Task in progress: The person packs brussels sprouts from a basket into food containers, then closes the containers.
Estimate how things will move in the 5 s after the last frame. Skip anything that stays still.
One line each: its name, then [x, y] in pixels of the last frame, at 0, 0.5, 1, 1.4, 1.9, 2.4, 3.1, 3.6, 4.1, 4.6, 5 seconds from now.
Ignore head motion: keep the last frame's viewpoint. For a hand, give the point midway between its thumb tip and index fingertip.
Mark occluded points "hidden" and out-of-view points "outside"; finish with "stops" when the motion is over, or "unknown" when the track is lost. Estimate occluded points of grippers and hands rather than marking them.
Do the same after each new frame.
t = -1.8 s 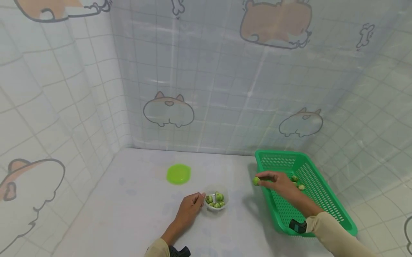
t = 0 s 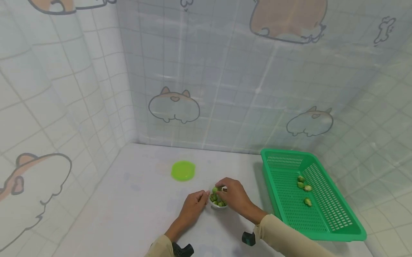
right hand: [210, 191] [212, 193] [213, 192] [214, 192] [220, 191] [236, 189] [259, 187] [276, 187] [290, 188] [301, 194] [304, 194]

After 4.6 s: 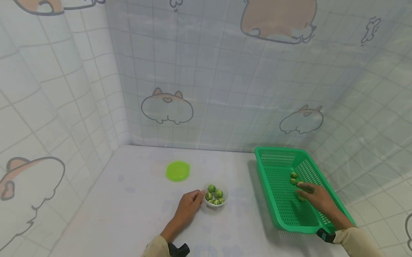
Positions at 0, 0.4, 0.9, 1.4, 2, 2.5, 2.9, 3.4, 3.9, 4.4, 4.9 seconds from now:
small green brussels sprout: [301, 197] [301, 197] [301, 197] [301, 197] [300, 196] [297, 191] [293, 187] [289, 182] [276, 181] [257, 183] [242, 186]
right hand: [294, 190] [297, 190] [296, 191] [295, 195] [295, 195] [291, 192] [287, 187] [283, 181] [270, 180] [252, 182] [235, 186]

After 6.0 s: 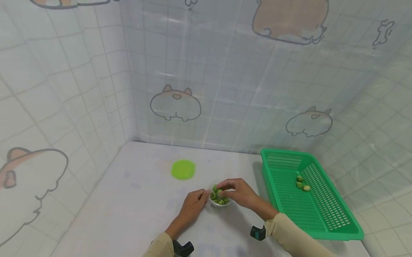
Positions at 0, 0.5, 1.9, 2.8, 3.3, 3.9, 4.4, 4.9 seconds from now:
right hand: [212, 193] [207, 198] [208, 197] [234, 189] [261, 176] [291, 175] [298, 180] [297, 185]

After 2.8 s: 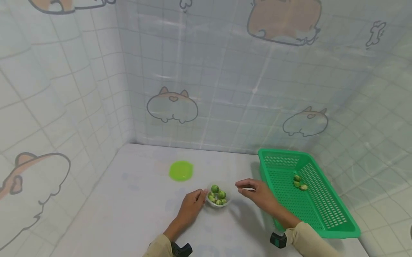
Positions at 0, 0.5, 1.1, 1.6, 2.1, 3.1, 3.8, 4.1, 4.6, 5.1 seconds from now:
pale yellowish brussels sprout: [304, 187] [304, 187] [304, 187] [304, 187] [302, 185] [302, 187] [297, 181] [293, 179] [286, 176] [278, 175]
right hand: [232, 190] [259, 176] [288, 174] [295, 179] [295, 184] [297, 187] [293, 182] [289, 180] [283, 177] [276, 176]

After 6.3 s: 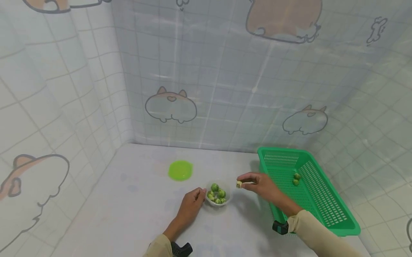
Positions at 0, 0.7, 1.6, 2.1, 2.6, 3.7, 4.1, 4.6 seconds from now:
pale yellowish brussels sprout: [239, 184] [222, 190] [220, 197] [223, 196] stops
right hand: [235, 185] [217, 192] [213, 199] [216, 197] [226, 192] [268, 175] [284, 173] [292, 177]

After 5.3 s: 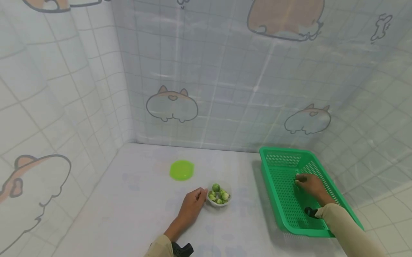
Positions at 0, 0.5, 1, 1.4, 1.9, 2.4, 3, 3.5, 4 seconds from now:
light green brussels sprout: [297, 182] [296, 181] [290, 177] [286, 175] [282, 172] [271, 174] [249, 179] [229, 188] [219, 195]
right hand: [293, 181] [293, 181] [285, 176] [282, 174] [279, 172] [267, 174] [243, 179] [223, 188] [212, 195]

